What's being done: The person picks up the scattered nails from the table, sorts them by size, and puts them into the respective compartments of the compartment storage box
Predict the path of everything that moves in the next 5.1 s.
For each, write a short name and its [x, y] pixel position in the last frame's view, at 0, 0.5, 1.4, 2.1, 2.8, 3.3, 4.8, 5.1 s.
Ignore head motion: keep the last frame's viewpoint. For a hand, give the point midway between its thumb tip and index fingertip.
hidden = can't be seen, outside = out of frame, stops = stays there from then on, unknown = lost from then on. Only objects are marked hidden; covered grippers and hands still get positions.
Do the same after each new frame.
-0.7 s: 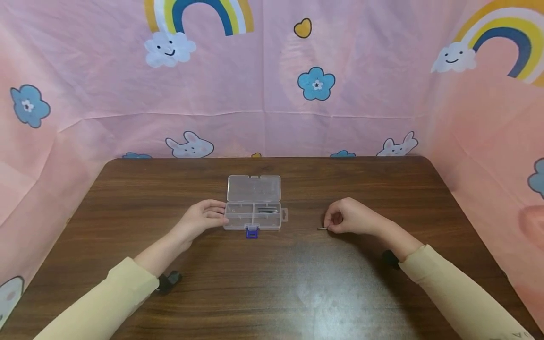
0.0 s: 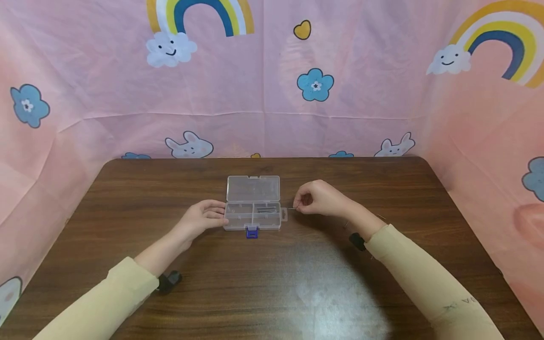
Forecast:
long metal nail: [291, 208] [274, 202] [263, 207] hidden hidden hidden hidden hidden
right hand: [289, 208] [272, 202] [259, 205] [260, 205] [293, 194] [320, 192] [346, 204] [346, 205]

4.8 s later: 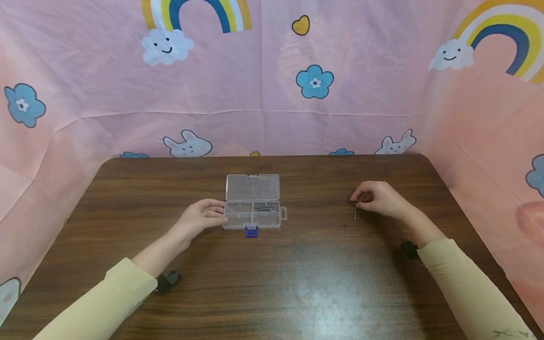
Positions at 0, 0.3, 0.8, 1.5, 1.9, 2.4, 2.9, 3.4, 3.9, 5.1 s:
long metal nail: [354, 210] [354, 209] [354, 207] [349, 207] [345, 198] [322, 193] [297, 191] [281, 193] [269, 201] hidden
right hand: [346, 203] [346, 203] [347, 206] [348, 204] [342, 198] [319, 191] [296, 189] [279, 193] [268, 200] [271, 201]

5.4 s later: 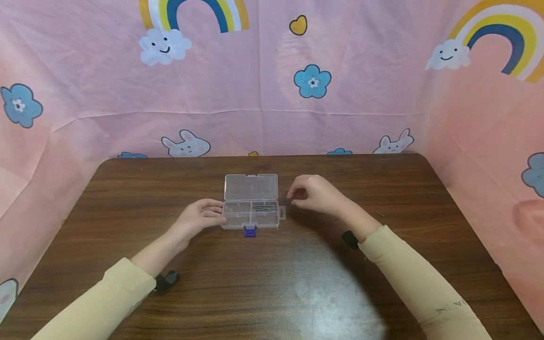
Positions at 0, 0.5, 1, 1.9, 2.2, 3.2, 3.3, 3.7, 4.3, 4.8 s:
long metal nail: [337, 218] [337, 218] [337, 218] [341, 215] [339, 216] [320, 203] [316, 200] [298, 196] [277, 197] [266, 202]
right hand: [282, 200] [306, 204] [324, 210] [334, 215] [334, 215] [316, 205] [313, 202] [294, 197] [274, 198] [263, 201]

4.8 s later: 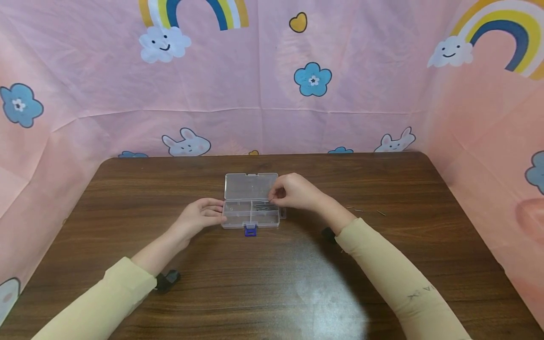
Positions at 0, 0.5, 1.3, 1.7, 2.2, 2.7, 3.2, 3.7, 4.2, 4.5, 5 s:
short thin nail: [350, 208] [350, 208] [350, 208] [350, 208] [350, 208] [350, 208] [350, 208] [350, 208] [348, 208] [344, 204] [324, 201]
right hand: [264, 200] [258, 203] [266, 197] [284, 193] [310, 190] [328, 196] [336, 203] [341, 207] [341, 207] [338, 204] [319, 201]

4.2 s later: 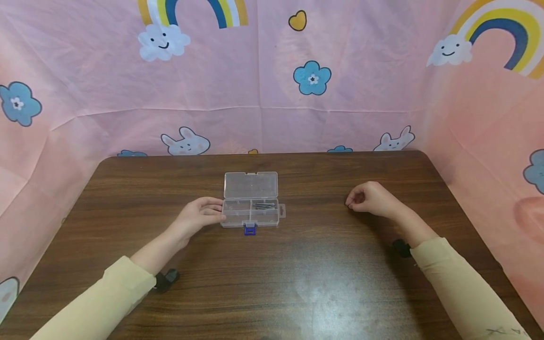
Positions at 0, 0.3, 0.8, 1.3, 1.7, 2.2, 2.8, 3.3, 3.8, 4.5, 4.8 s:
short thin nail: [348, 207] [343, 203] [324, 199] [299, 198] [283, 201] [268, 209] [265, 214] hidden hidden hidden hidden
right hand: [340, 206] [337, 203] [319, 200] [293, 198] [278, 201] [264, 208] [259, 211] [275, 203] [309, 189] [344, 198] [349, 203]

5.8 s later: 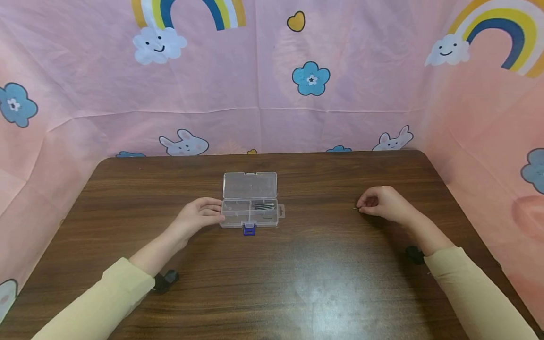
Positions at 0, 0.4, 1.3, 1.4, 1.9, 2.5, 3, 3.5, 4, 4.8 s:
short thin nail: [357, 210] [356, 209] [337, 200] [331, 198] [309, 196] [282, 200] [269, 208] [266, 214] hidden hidden
right hand: [351, 209] [351, 211] [333, 202] [327, 200] [306, 197] [279, 200] [266, 208] [261, 212] [261, 211] [295, 198]

